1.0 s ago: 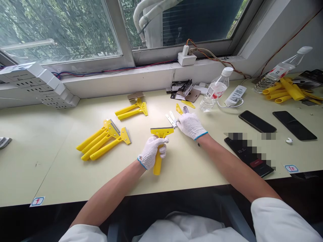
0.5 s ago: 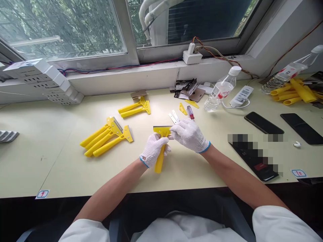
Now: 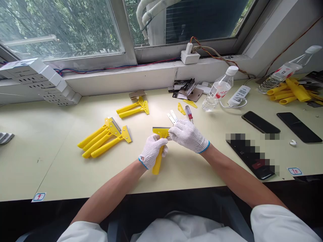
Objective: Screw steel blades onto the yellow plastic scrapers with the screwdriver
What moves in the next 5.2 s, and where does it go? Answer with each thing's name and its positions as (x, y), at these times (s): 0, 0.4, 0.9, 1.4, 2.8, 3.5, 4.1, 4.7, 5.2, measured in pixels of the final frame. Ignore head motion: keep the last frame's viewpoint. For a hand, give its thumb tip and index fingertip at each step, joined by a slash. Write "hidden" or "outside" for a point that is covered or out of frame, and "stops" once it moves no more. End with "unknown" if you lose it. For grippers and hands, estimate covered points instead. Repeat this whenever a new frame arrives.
yellow plastic scraper: (161, 146) (162, 148) (161, 146) (160, 144) (157, 142) stops
screwdriver with red and purple handle: (191, 119) (191, 119) (193, 123) (196, 118) (199, 119) (183, 120) stops
left hand: (169, 141)/(167, 141) (170, 142)/(170, 141) (169, 141)/(170, 137) (168, 138)/(167, 135) (168, 136)/(164, 135) stops
right hand: (171, 132)/(171, 135) (173, 133)/(172, 134) (189, 116)/(195, 113) (197, 115)/(195, 107) (207, 111)/(203, 115) (186, 120)/(185, 119) (187, 118)/(188, 119) (189, 119)/(190, 122) (190, 118)/(194, 120)

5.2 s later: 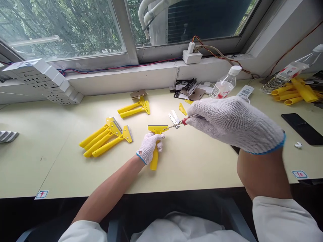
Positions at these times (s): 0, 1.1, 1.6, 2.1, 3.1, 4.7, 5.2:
screwdriver with red and purple handle: (186, 121) (186, 120) (186, 120) (185, 121) hidden (185, 114) (191, 115)
left hand: (167, 137)/(163, 134) (166, 137)/(163, 135) (166, 138)/(163, 135) (166, 138)/(163, 135) (166, 139)/(163, 136) (165, 137)/(162, 134) (160, 129)/(163, 125)
right hand: (191, 118)/(196, 121) (181, 127)/(184, 117) (184, 121)/(181, 116) (185, 120)/(185, 122) unknown

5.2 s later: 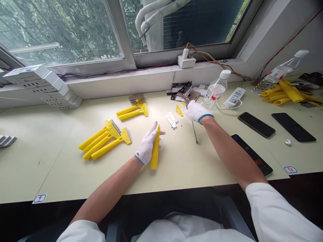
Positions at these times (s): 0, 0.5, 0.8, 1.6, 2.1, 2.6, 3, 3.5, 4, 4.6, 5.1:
yellow plastic scraper: (156, 145) (155, 144) (155, 144) (157, 145) (158, 146) (158, 146) (160, 138) (161, 133) (154, 136) stops
screwdriver with red and purple handle: (181, 114) (185, 115) stops
left hand: (157, 129)/(161, 126) (161, 134)/(162, 133) (160, 137)/(162, 134) (163, 139)/(164, 137) (163, 140)/(164, 141) (164, 141)/(164, 141) (164, 143)/(159, 125) (161, 143)/(166, 131) (158, 133)/(155, 121) stops

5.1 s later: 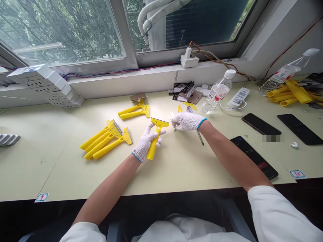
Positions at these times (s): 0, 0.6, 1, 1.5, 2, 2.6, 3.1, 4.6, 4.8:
screwdriver with red and purple handle: (197, 132) (197, 132) (197, 132) (197, 132) (197, 132) (197, 132) (197, 132) (191, 108) (198, 93)
right hand: (179, 127)/(177, 128) (177, 125)/(175, 125) (171, 121)/(163, 121) (162, 124)/(159, 126) (164, 124)/(162, 124) (163, 121)/(161, 122) (162, 122)/(161, 123) (189, 91)/(194, 92) (206, 75)/(209, 76)

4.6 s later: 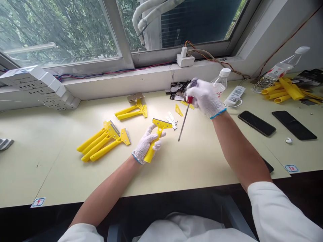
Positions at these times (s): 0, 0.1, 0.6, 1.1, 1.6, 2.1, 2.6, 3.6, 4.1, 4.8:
screwdriver with red and purple handle: (188, 108) (194, 93) (185, 100) (179, 107) (169, 116) (170, 126) (174, 133) (179, 112) (180, 113) (179, 110)
right hand: (185, 90)/(190, 91) (201, 74)/(204, 75) (189, 90)/(195, 84) (179, 103)/(184, 95) (169, 119)/(168, 111) (175, 129)/(175, 133) (176, 136)/(177, 141) (184, 113)/(183, 115) (185, 112)/(184, 114) (182, 104)/(181, 107)

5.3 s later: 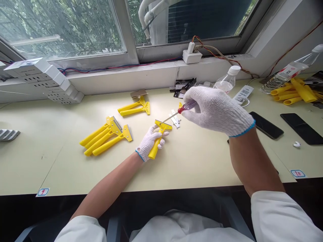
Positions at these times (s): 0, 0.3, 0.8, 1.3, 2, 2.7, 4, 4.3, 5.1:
screwdriver with red and purple handle: (181, 110) (180, 115) (182, 113) (184, 112) (185, 112) (181, 113) (185, 111) (187, 110) (181, 100)
right hand: (183, 108)/(187, 108) (181, 110)/(186, 112) (182, 109)/(186, 109) (186, 105)/(188, 104) (189, 110)/(188, 112) (183, 111)/(183, 110) (189, 107)/(186, 111) (189, 103)/(186, 105) (174, 102)/(176, 96)

